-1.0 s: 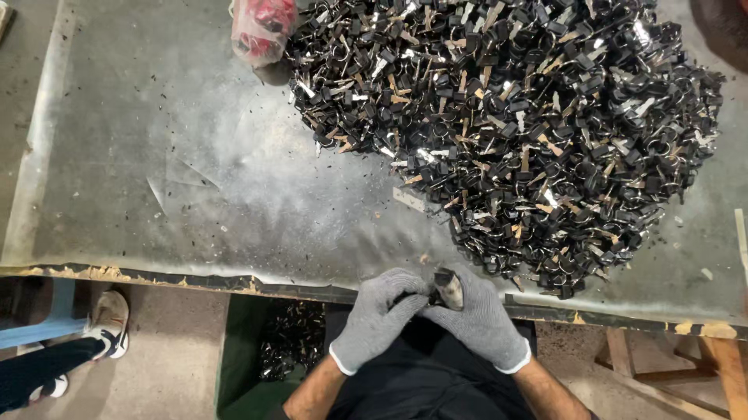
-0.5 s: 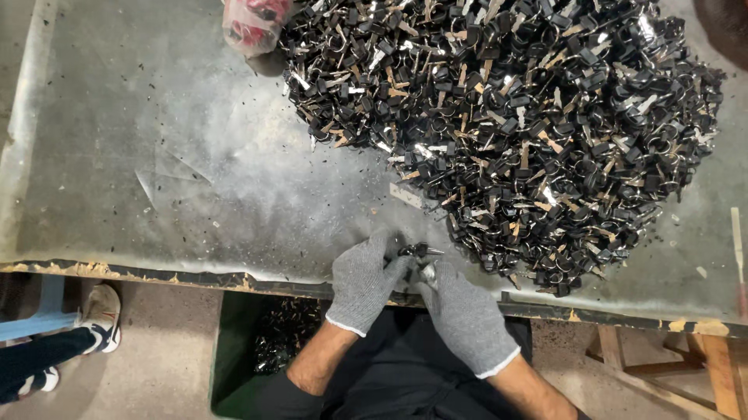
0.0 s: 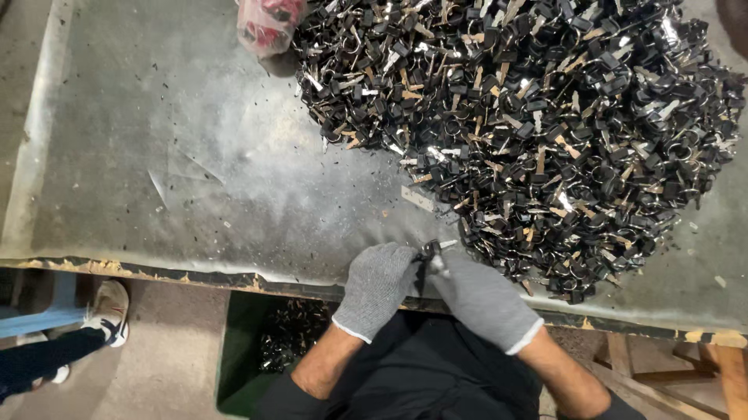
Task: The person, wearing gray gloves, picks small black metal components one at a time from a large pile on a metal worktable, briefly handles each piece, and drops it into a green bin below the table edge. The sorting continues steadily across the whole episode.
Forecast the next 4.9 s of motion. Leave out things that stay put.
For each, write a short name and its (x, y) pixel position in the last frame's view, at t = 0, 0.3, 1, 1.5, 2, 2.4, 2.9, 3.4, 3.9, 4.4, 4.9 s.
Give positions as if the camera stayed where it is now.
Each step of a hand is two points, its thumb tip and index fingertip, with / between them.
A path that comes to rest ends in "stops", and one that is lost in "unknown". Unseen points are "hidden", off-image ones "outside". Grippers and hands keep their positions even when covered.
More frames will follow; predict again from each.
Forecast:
black-headed keys on a ring: (430, 249) (426, 250) (433, 245) (431, 241) (426, 246) (425, 242) (424, 241) (424, 234) (421, 246) (428, 244) (429, 254)
small metal trimming tool: (438, 265) (431, 261) (452, 269) (443, 262) (435, 255) (435, 257) (436, 259) (435, 264) (434, 268) (429, 258) (418, 283)
left hand: (412, 269)/(412, 255) (416, 268)/(414, 259) (413, 260)/(410, 241) (412, 258)/(414, 248) (413, 260)/(414, 249) (407, 271)/(414, 253) (413, 264)/(413, 254) (407, 267)/(420, 245) (409, 267)/(405, 262) (415, 266)/(408, 267) (424, 242)/(440, 223)
right hand: (431, 275)/(441, 265) (433, 276)/(446, 247) (443, 281)/(452, 263) (448, 272)/(446, 258) (433, 265)/(444, 243) (439, 266)/(445, 223) (430, 272)/(436, 230) (435, 270)/(440, 260) (439, 282)/(446, 263) (433, 267)/(446, 237) (423, 297)/(431, 288)

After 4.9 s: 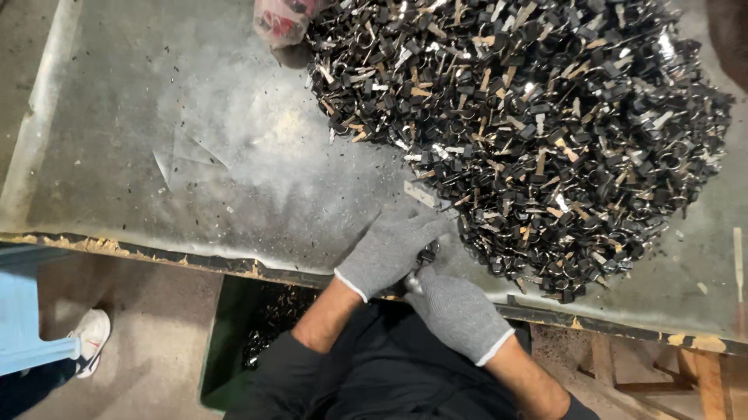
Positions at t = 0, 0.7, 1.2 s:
small metal trimming tool: (414, 282) (423, 269) (432, 257)
left hand: (423, 241)/(439, 223) (407, 270)/(417, 247) (408, 264)/(409, 250)
right hand: (418, 296)/(426, 288) (440, 281)/(440, 276) (431, 270)/(443, 244)

